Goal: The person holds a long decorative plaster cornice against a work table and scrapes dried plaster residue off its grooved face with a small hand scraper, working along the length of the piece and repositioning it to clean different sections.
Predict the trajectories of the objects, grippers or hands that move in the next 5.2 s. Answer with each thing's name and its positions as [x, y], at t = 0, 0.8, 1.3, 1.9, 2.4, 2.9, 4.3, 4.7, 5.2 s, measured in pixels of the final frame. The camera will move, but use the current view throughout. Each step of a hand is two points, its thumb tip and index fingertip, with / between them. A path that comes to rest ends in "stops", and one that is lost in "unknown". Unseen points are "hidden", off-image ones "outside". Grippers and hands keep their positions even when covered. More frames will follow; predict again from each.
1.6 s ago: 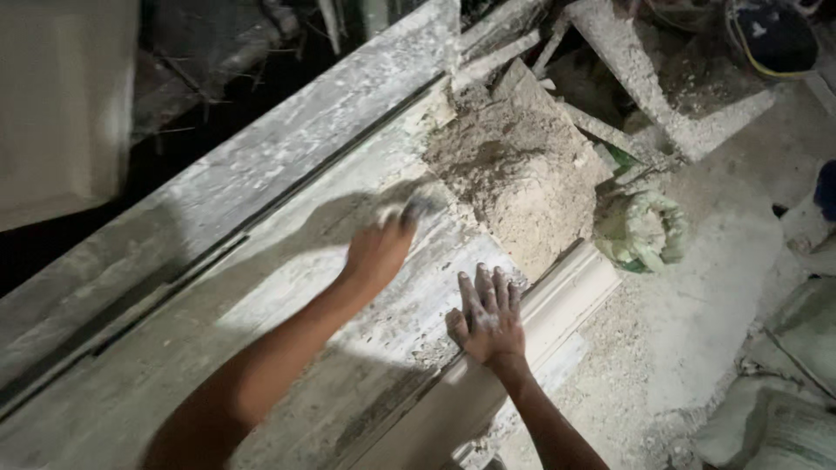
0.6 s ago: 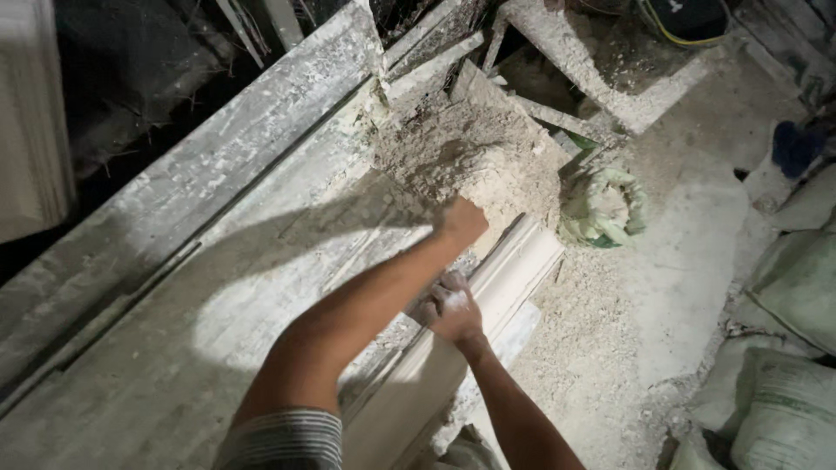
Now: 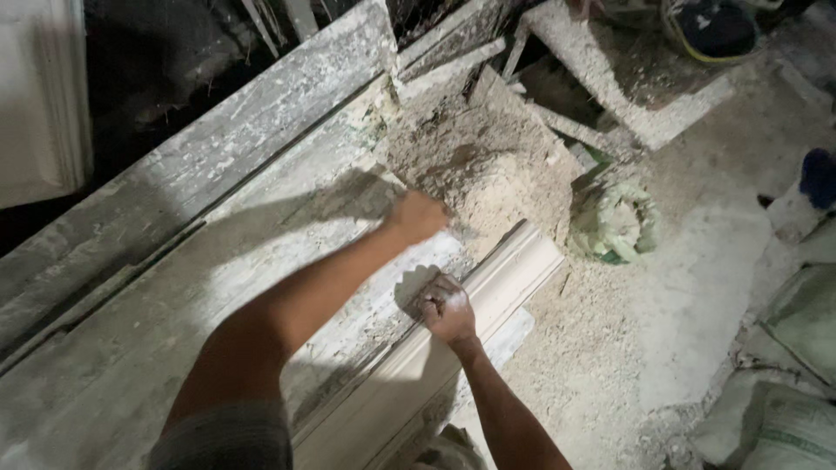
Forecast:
small metal hand scraper: [456, 227] [416, 200] [357, 273] outside outside outside outside outside outside
left hand: [439, 226]/[434, 227] [400, 228]/[404, 212] [347, 315]/[341, 290] outside outside outside outside outside outside
right hand: [428, 302]/[428, 301] [427, 303]/[428, 300] [434, 284]/[434, 276] [323, 377]/[327, 378] outside outside outside outside outside

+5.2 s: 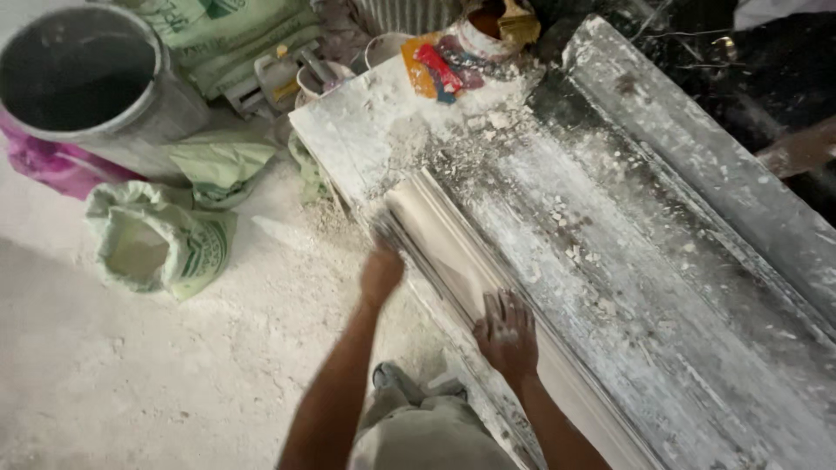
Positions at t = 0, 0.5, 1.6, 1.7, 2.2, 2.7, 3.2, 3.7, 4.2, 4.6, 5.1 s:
small metal hand scraper: [384, 232] [372, 225] [429, 294] [434, 302] [428, 293] [498, 383] [497, 380] [477, 344] [536, 428] outside outside
left hand: [398, 250]/[379, 236] [390, 232]/[382, 234] [398, 288]/[411, 293] [405, 296]/[416, 300] [396, 284]/[412, 292] [468, 380]/[478, 383] [463, 374]/[482, 379] [445, 340]/[459, 346] [498, 419]/[517, 425] outside outside
right hand: [484, 318]/[490, 293] [485, 322]/[491, 297] [517, 450]/[558, 457] [519, 449]/[557, 450] [522, 453]/[560, 454] [527, 452]/[565, 452] outside outside outside outside outside

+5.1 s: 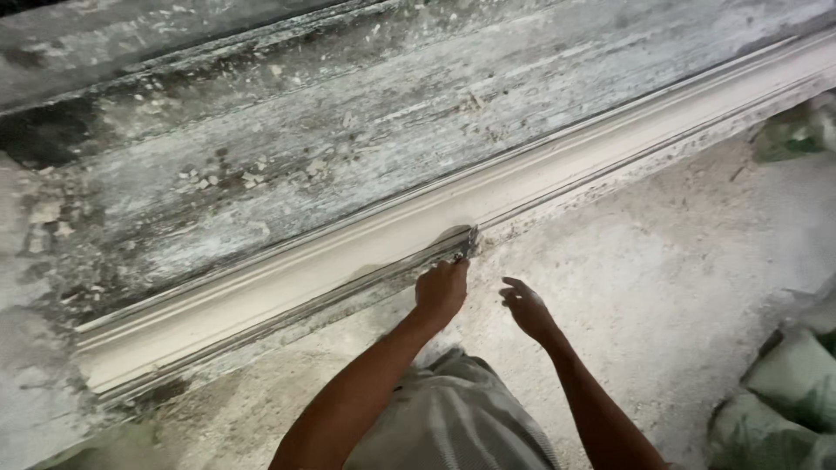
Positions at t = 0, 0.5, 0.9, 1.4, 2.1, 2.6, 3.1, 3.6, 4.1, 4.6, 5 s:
small metal hand scraper: [468, 245] [382, 279] [386, 270] [398, 269] [511, 223] [496, 231] [463, 244] [573, 190] [547, 203] [502, 228] [608, 189]
left hand: [454, 273]/[461, 262] [364, 313]/[374, 300] [372, 298]/[369, 273] [391, 296]/[400, 278] [500, 250]/[499, 243] [503, 244]/[495, 260] [451, 273]/[456, 257] [563, 216]/[568, 202] [550, 221]/[531, 220] [506, 245]/[490, 248] [619, 196]/[597, 204]
right hand: [504, 290]/[499, 274] [544, 314]/[539, 304] [567, 278]/[558, 275] [563, 216]/[580, 189] [558, 209]/[574, 183] [556, 247]/[562, 227] [596, 257]/[596, 256] [633, 216]/[628, 214] [646, 202]/[644, 204] [659, 178]/[673, 151] [664, 175]/[671, 155]

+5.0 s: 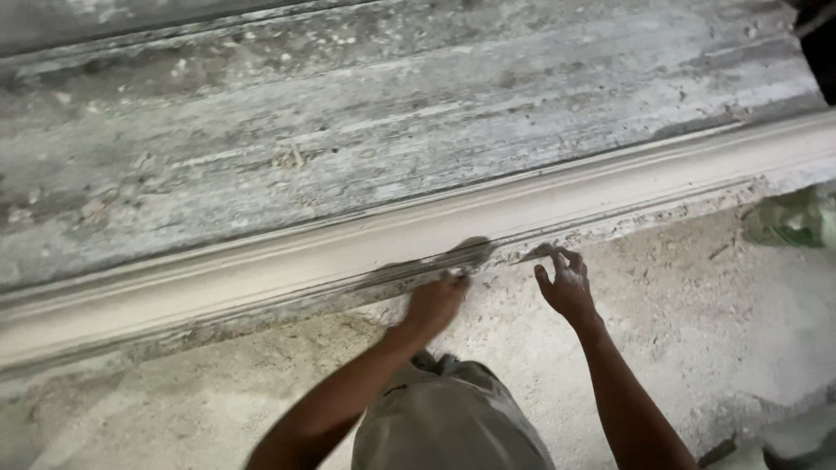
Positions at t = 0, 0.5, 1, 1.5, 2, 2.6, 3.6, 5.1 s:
small metal hand scraper: [462, 272] [455, 263] [420, 269] [486, 255] [537, 245] [588, 235] [589, 231] [607, 227]
left hand: [465, 284]/[452, 284] [440, 295]/[449, 277] [406, 294]/[419, 277] [472, 284]/[475, 273] [526, 273]/[534, 263] [584, 256]/[589, 248] [582, 255]/[585, 238] [604, 253]/[603, 241]
right hand: [535, 266]/[547, 244] [525, 278]/[545, 249] [607, 248]/[617, 247] [622, 233]/[648, 204] [628, 229]/[656, 202] [637, 230]/[654, 204] [679, 217]/[677, 209] [707, 224]/[723, 196]

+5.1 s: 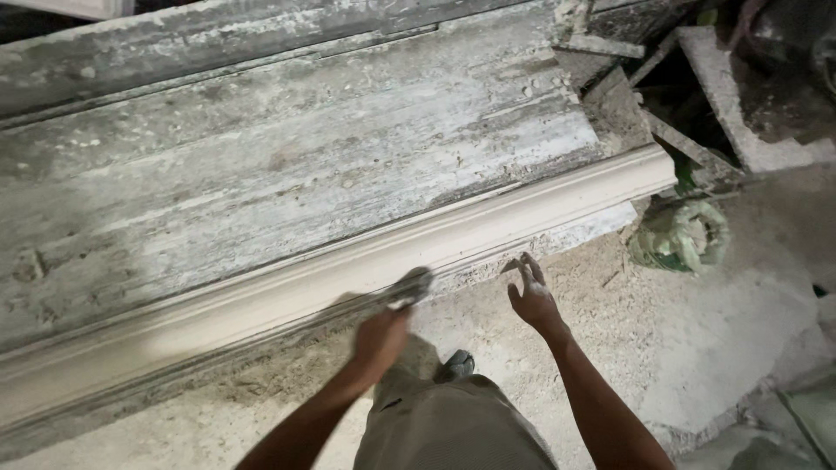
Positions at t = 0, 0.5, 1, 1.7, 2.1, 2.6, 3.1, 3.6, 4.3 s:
small metal hand scraper: [410, 294] [419, 289] [467, 270] [457, 272] [487, 262] [507, 246] [608, 210] [621, 215] [457, 341]
left hand: [405, 323]/[410, 308] [407, 325]/[415, 307] [461, 298]/[465, 287] [451, 306]/[452, 291] [473, 288]/[470, 291] [501, 270]/[501, 262] [601, 229]/[594, 232] [623, 232]/[617, 232] [469, 352]/[451, 328]
right hand: [507, 282]/[518, 253] [514, 295]/[517, 287] [542, 273]/[539, 269] [587, 276]/[580, 273] [549, 254]/[550, 249] [570, 280]/[564, 273] [599, 292]/[592, 286] [665, 357]/[659, 352] [535, 312]/[531, 311]

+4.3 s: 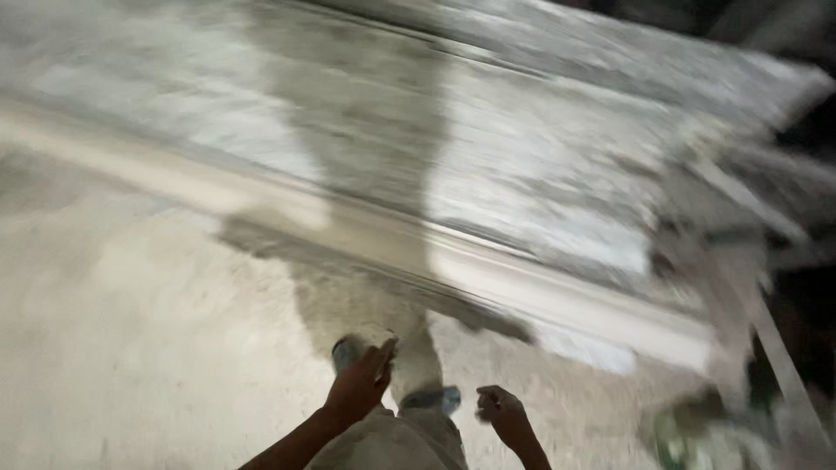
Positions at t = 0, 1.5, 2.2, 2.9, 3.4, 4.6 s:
small metal hand scraper: [387, 355] [23, 175] [48, 126] [0, 121] outside outside
left hand: [388, 372]/[390, 341] [25, 218]/[35, 225] [69, 145]/[73, 148] [5, 130]/[8, 123] outside outside
right hand: [481, 391]/[481, 388] [32, 186]/[40, 170] [35, 129]/[59, 125] outside/[11, 116] outside outside

